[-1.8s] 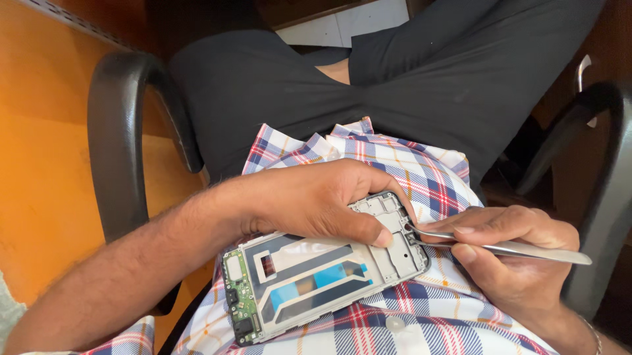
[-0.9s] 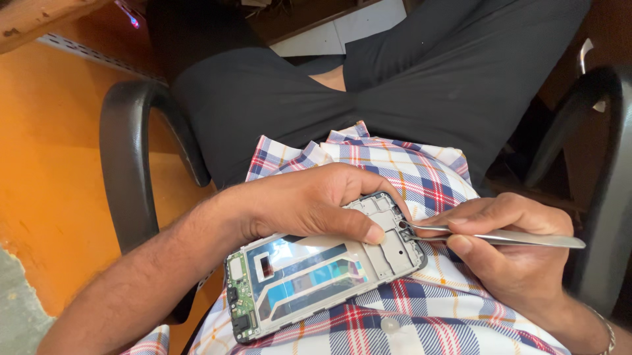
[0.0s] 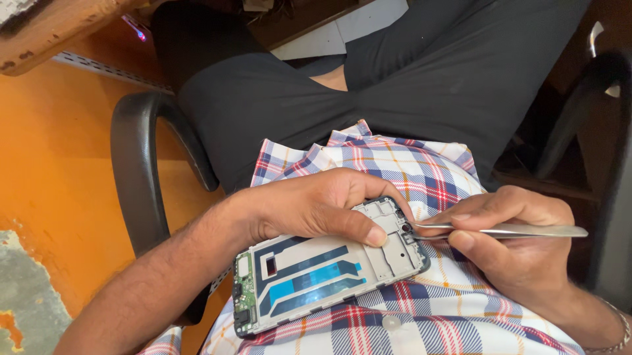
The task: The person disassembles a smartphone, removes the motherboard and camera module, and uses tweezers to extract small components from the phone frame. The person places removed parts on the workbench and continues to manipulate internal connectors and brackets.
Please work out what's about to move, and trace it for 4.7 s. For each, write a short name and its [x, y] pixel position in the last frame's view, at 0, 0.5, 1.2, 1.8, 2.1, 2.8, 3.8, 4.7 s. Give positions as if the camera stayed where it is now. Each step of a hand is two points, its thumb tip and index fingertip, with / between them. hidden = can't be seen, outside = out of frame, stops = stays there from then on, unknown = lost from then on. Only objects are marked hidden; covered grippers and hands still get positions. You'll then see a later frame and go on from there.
phone frame with blue film strip: [329, 267] [328, 269] [330, 269] [327, 268] [328, 269] [328, 268] [345, 248] [339, 246]
curved metal tweezers: [499, 232] [500, 231] [497, 237] [496, 239] [496, 238] [492, 244] [579, 184] [500, 235]
left hand: [387, 239]/[413, 221] [385, 243]/[411, 223] [387, 240]/[412, 220] [385, 240]/[410, 219] [385, 239]/[409, 218] [387, 240]/[412, 222] [357, 186]/[346, 117] [343, 196]/[329, 140]
right hand: [457, 231]/[459, 223] [453, 232]/[457, 225] [451, 239]/[456, 232] [448, 241]/[453, 234] [454, 241]/[458, 231] [449, 246]/[456, 239] [518, 182]/[534, 133] [434, 223]/[416, 176]

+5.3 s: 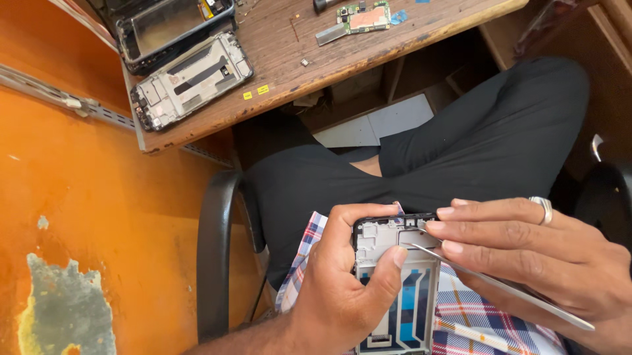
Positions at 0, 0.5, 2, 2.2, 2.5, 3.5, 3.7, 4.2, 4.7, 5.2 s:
phone frame with blue film strip: [395, 289] [396, 286] [401, 289] [401, 290] [402, 290] [408, 291] [408, 292] [414, 297] [418, 295] [420, 293]
curved metal tweezers: [504, 285] [494, 278] [516, 297] [517, 305] [520, 313] [528, 301] [528, 299] [554, 283] [559, 244] [565, 247]
left hand: [398, 256]/[387, 215] [398, 252]/[386, 215] [396, 250]/[388, 216] [396, 252]/[387, 216] [394, 254]/[386, 218] [404, 262]/[397, 224] [405, 262]/[398, 223] [416, 273]/[410, 232] [420, 269]/[413, 230] [419, 265]/[414, 227]
right hand: [462, 282]/[443, 239] [435, 257]/[444, 227] [459, 296]/[453, 263] [457, 301]/[456, 269] [457, 308]/[458, 277] [456, 287]/[462, 263] [459, 294]/[454, 261] [474, 284]/[469, 253] [485, 266]/[485, 241] [482, 259]/[492, 235]

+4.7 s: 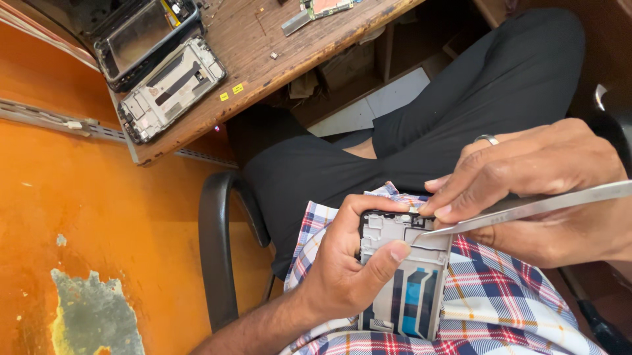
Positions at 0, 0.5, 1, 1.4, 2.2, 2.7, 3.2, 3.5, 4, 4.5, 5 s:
phone frame with blue film strip: [403, 275] [403, 274] [399, 273] [396, 272] [391, 268] [383, 274] [388, 277] [388, 278] [391, 278] stops
curved metal tweezers: [528, 210] [536, 212] [525, 266] [503, 266] [545, 198] [540, 188] [519, 218] [516, 219] [513, 217] [523, 205] [525, 207]
left hand: [402, 249]/[395, 211] [399, 246]/[395, 208] [396, 248]/[393, 210] [393, 245]/[390, 208] [387, 240]/[384, 202] [384, 247]/[374, 206] [389, 252]/[379, 210] [390, 250]/[379, 209] [392, 251]/[383, 209] [396, 252]/[387, 210] [396, 252]/[388, 211]
right hand: [459, 240]/[455, 215] [457, 233]/[462, 208] [447, 252]/[444, 239] [449, 264]/[448, 244] [483, 205]/[472, 167] [498, 190]/[467, 180] [444, 227]/[459, 228] [438, 226]/[449, 224] [443, 228]/[448, 220] [444, 222]/[446, 223] [452, 220]/[447, 221]

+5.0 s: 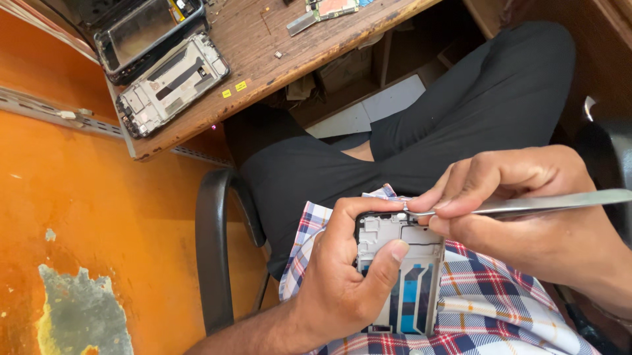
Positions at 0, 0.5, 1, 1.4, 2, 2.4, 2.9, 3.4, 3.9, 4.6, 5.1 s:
curved metal tweezers: [525, 206] [519, 206] [518, 207] [524, 234] [522, 198] [520, 198] [516, 192] [511, 213] [511, 204] [514, 181] [508, 205]
left hand: [399, 249]/[391, 209] [398, 247]/[390, 210] [400, 247]/[391, 211] [399, 245]/[390, 210] [400, 243]/[393, 208] [401, 244]/[394, 208] [403, 242]/[393, 207] [399, 240]/[391, 208] [399, 240]/[393, 207] [403, 237]/[394, 204] [397, 236]/[390, 202]
right hand: [453, 218]/[449, 219] [450, 217]/[449, 219] [442, 222]/[442, 223] [442, 240]/[439, 235] [447, 219]/[453, 215] [444, 221]/[443, 214] [442, 231]/[446, 225] [450, 242]/[453, 230] [449, 233]/[455, 224] [453, 224]/[453, 216] [441, 235]/[447, 224]

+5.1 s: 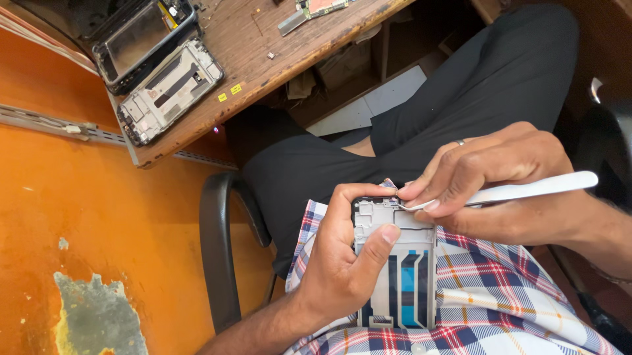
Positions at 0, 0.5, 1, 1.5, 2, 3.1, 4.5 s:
phone frame with blue film strip: [395, 263] [395, 265] [391, 263] [386, 262] [385, 271] [392, 269] [396, 270]
curved metal tweezers: [501, 193] [517, 158] [538, 155] [539, 164] [522, 237] [517, 195] [510, 181]
left hand: [392, 229]/[385, 195] [392, 236]/[385, 200] [388, 241]/[378, 204] [381, 238]/[372, 197] [382, 243]/[371, 202] [393, 244]/[381, 203] [395, 243]/[384, 205]
right hand: [435, 227]/[440, 216] [449, 186]/[464, 178] [469, 170]/[479, 164] [478, 181]/[480, 163] [458, 242]/[461, 207] [452, 222]/[454, 207] [457, 225]/[451, 210]

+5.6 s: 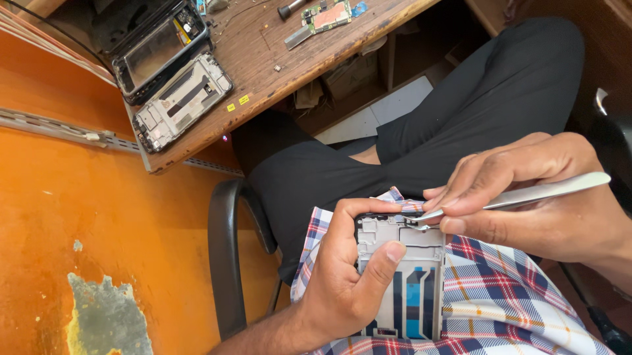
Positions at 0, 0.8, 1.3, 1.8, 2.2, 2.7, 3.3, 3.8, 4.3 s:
phone frame with blue film strip: [399, 277] [401, 278] [399, 275] [400, 277] [400, 277] [382, 271] [322, 296] [283, 266] [290, 261]
curved metal tweezers: [510, 199] [513, 200] [511, 220] [514, 210] [513, 207] [542, 135] [285, 33] [232, 60] [234, 75]
left hand: [398, 248]/[390, 212] [400, 248]/[392, 210] [396, 242]/[388, 208] [397, 247]/[390, 212] [398, 244]/[391, 211] [376, 242]/[372, 208] [320, 287]/[311, 242] [271, 240]/[273, 205] [273, 235]/[280, 201]
right hand: [456, 227]/[454, 214] [446, 222]/[442, 213] [447, 236]/[445, 221] [453, 228]/[451, 216] [455, 225]/[450, 211] [522, 132]/[510, 126] [279, 39]/[288, 28] [243, 64]/[237, 51] [254, 67]/[255, 58]

